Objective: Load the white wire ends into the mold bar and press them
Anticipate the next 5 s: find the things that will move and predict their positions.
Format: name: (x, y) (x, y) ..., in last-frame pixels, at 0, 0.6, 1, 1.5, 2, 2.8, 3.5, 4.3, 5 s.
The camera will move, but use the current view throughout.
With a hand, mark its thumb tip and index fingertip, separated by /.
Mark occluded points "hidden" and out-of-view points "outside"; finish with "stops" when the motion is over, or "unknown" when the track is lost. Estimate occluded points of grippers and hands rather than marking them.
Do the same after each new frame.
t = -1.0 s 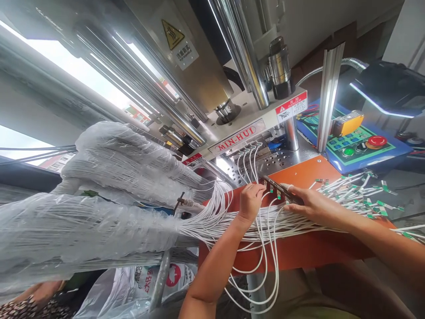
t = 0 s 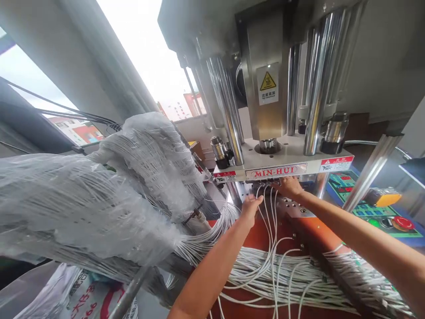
metal mold bar: (320, 254) (320, 254) (320, 254) (320, 254) (320, 254) (320, 254) (313, 244) hidden hidden
metal mold bar: hidden hidden hidden hidden hidden (310, 213) (323, 221) stops
small bunch of white wires: (268, 206) (266, 198) (267, 195) (267, 203) (287, 211) hidden hidden hidden hidden
small bunch of white wires: (292, 270) (292, 270) (292, 270) (292, 270) (292, 270) (292, 270) (291, 267) (265, 203) (265, 209)
left hand: (263, 197)/(260, 198) (274, 196)/(272, 202) (273, 196)/(274, 198) (272, 197)/(273, 201) (291, 204)/(292, 217) unknown
right hand: (272, 183)/(275, 178) (368, 224)/(354, 219) outside unknown

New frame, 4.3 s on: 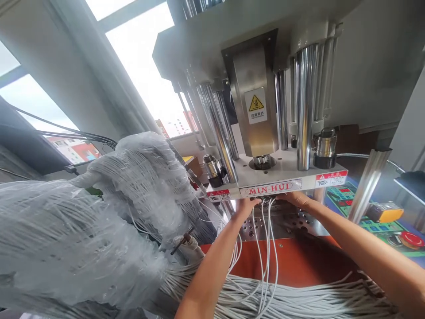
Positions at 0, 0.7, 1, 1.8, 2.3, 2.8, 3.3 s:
metal mold bar: hidden hidden (284, 199) (282, 199) (276, 199) (269, 200) (270, 201)
small bunch of white wires: (264, 223) (265, 231) (268, 238) (267, 246) (268, 241) (266, 231) (266, 235)
left hand: (260, 201)/(255, 195) (260, 200)/(260, 197) (276, 206)/(275, 197) (273, 211)/(278, 207) (274, 215)/(272, 203) (252, 212)/(258, 200) (252, 209)/(260, 201)
right hand: (276, 197)/(273, 193) (291, 199)/(282, 196) (295, 204)/(281, 197) (299, 205)/(281, 196) (293, 208)/(275, 198) (283, 204)/(268, 198) (290, 207)/(275, 193)

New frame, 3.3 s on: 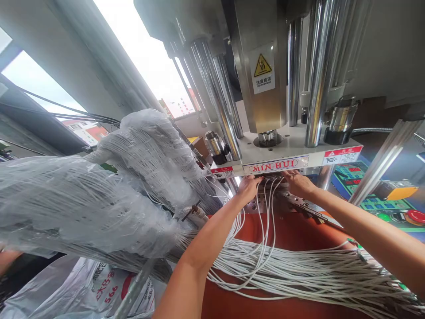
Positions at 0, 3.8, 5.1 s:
small bunch of white wires: hidden (268, 275) (257, 272)
left hand: (254, 185)/(262, 179) (295, 305)/(294, 294) (270, 271)/(273, 270)
right hand: (292, 184)/(278, 171) outside (326, 294)/(312, 252)

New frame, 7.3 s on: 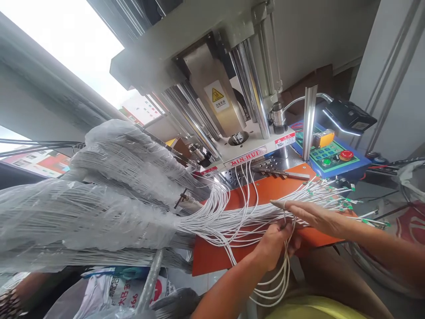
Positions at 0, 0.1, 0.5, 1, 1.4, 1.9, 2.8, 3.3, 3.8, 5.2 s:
metal mold bar: (282, 174) (282, 174) (282, 173) (281, 182) (281, 190) (282, 189) (281, 190) (278, 191) (280, 192) (282, 192)
small bunch of white wires: (286, 257) (285, 256) (275, 252) (261, 243) (269, 253) (275, 252) (272, 249) (272, 244) (270, 240) (271, 232)
left hand: (294, 222)/(301, 234) (294, 221)/(297, 235) (281, 216)/(281, 215) (269, 206)/(269, 203) (284, 212)/(287, 210) (284, 212)/(292, 210) (286, 208)/(289, 207) (275, 198)/(275, 194) (279, 200)/(278, 198) (271, 198)/(274, 198)

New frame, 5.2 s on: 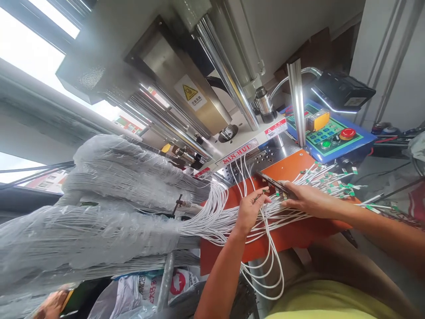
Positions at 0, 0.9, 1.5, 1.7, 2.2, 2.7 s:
small bunch of white wires: (268, 230) (266, 226) (264, 225) stops
left hand: (265, 195)/(270, 194) (266, 193)/(272, 191) (264, 195)/(260, 183) (254, 192)/(251, 187) (255, 185)/(255, 183) (261, 187)/(264, 187)

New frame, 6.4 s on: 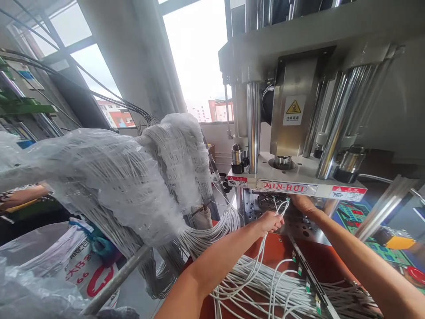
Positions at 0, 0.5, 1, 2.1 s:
small bunch of white wires: (277, 215) (271, 206) (295, 234) hidden
left hand: (285, 215)/(282, 224) (277, 201)/(278, 211) (300, 238)/(299, 247) unknown

